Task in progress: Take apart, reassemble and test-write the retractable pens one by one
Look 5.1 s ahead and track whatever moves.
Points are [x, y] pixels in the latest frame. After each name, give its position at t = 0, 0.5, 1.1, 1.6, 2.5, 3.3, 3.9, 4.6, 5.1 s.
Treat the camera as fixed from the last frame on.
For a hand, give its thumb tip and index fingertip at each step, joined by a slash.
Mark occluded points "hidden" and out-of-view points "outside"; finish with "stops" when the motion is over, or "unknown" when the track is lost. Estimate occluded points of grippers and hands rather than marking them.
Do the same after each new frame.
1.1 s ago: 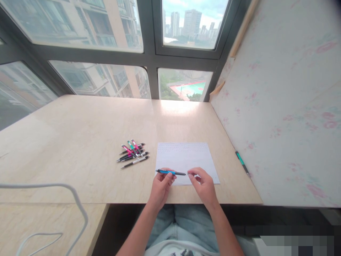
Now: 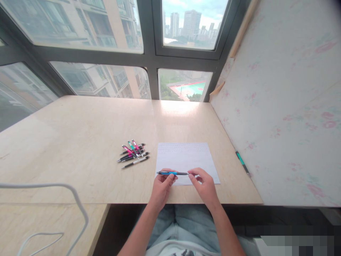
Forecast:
blue retractable pen: [173, 174] [173, 174] [173, 173] [174, 174] [178, 175] [195, 172] stops
left hand: [173, 175]/[173, 172] [173, 176]/[173, 173] [173, 176]/[172, 173] [174, 175]/[173, 173] [180, 179]/[178, 180] [173, 174]/[176, 177] stops
right hand: [191, 175]/[188, 174] [192, 172]/[188, 181] [190, 174]/[188, 178] [189, 175]/[189, 181] [181, 185]/[177, 173] [192, 177]/[203, 159] [194, 174]/[206, 158] stops

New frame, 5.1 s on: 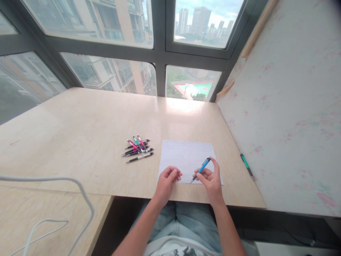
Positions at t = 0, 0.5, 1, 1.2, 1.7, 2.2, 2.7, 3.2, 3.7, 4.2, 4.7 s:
blue retractable pen: [200, 170] [189, 152] [178, 147] [176, 146] [175, 146] [175, 146] [181, 144] [186, 148] [200, 160] [206, 161] [199, 163]
left hand: [177, 170]/[179, 174] [170, 169]/[171, 161] [171, 172]/[172, 163] [171, 172]/[171, 163] [171, 172]/[171, 163] [171, 172]/[171, 163] [171, 171]/[171, 163] [170, 171]/[171, 162] [170, 169]/[170, 162] [176, 170]/[179, 165] [179, 174]/[184, 171]
right hand: [199, 172]/[211, 158] [183, 149]/[183, 152] [174, 145]/[175, 153] [173, 146]/[174, 154] [173, 146]/[174, 154] [174, 146]/[177, 154] [179, 144]/[178, 151] [186, 147]/[194, 140] [198, 157]/[202, 149] [205, 157]/[199, 157] [196, 164]/[195, 160]

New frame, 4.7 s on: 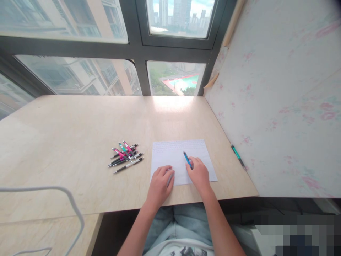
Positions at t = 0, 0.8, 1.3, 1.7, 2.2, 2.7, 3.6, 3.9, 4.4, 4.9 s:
blue retractable pen: [190, 164] [217, 161] [234, 159] stops
white retractable pen: [128, 166] [128, 166] [128, 166] [128, 166] [128, 166] [128, 166] [128, 166] [128, 166] [130, 167] [141, 171]
left hand: [172, 178]/[176, 174] [172, 177]/[175, 174] [172, 178]/[175, 174] [172, 177]/[175, 174] [172, 177]/[176, 174] [172, 178]/[176, 174] [148, 174]/[151, 170] [133, 173]/[135, 170] [127, 172]/[129, 167] [142, 177]/[144, 175]
right hand: [188, 164]/[187, 160] [219, 162]/[219, 161] [234, 161]/[236, 159] [237, 161]/[238, 161] [239, 160]/[240, 160] [239, 160]/[240, 159] [190, 167]/[188, 167] [190, 166]/[188, 166] [191, 166]/[189, 166] [194, 165]/[191, 165]

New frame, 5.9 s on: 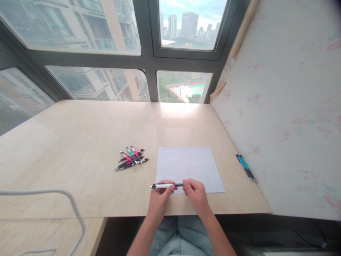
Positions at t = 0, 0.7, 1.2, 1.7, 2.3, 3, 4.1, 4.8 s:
white retractable pen: [167, 186] [167, 186] [166, 185] [167, 184] [164, 184] [158, 179] [163, 182] [159, 179]
silver tip cone of white pen: hidden hidden hidden [183, 183] [184, 172] [181, 168] [178, 167] [178, 167]
black pen grip sleeve: [179, 185] [179, 185] [178, 185] [178, 184] [176, 183] [169, 177] [179, 182] [184, 166]
left hand: [173, 186]/[173, 185] [174, 187]/[173, 185] [173, 186]/[172, 185] [172, 185]/[172, 184] [170, 183]/[170, 182] [164, 179]/[163, 177] [170, 183]/[169, 184] [163, 179]/[163, 177]
right hand: [185, 181]/[185, 194] [186, 180]/[187, 193] [184, 184]/[183, 184] [185, 186]/[183, 186] [186, 175]/[183, 175] [184, 171]/[180, 171] [179, 183]/[177, 183] [185, 168]/[184, 168]

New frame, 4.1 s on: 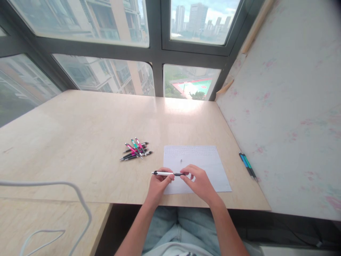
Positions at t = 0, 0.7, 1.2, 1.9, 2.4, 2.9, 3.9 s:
black pen grip sleeve: [182, 174] [187, 161] [184, 162] stops
black lower pen barrel: hidden [173, 170] [180, 174] stops
left hand: [173, 176]/[172, 176] [166, 171]/[166, 169] [173, 175]/[174, 174] stops
right hand: [182, 176]/[179, 175] [188, 162]/[187, 162] [184, 171]/[183, 181] [185, 172]/[183, 182] [186, 173]/[184, 179] [185, 174]/[184, 174] [187, 174]/[186, 183]

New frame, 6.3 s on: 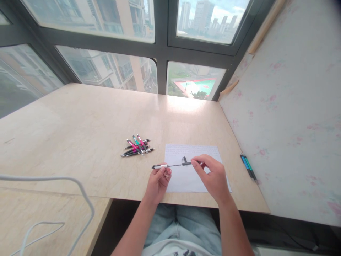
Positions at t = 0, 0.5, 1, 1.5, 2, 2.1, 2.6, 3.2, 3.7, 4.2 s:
thin pen ink refill: [173, 166] [173, 166] [178, 170] [179, 172] [177, 169] [177, 169] [177, 170] [180, 172] [198, 170] [193, 165]
small pen spring: hidden hidden hidden [186, 173] [198, 163] [195, 161] [191, 160] hidden hidden hidden
left hand: [164, 168]/[165, 165] [166, 169]/[166, 166] [170, 171]/[171, 168] stops
right hand: [195, 162]/[192, 165] [198, 162]/[196, 162] [192, 166]/[187, 167] [188, 176]/[185, 177] [199, 164]/[197, 165] [197, 162]/[195, 163] [193, 163]/[190, 163] [190, 168]/[186, 170] [203, 175]/[200, 175] [192, 167]/[190, 166]

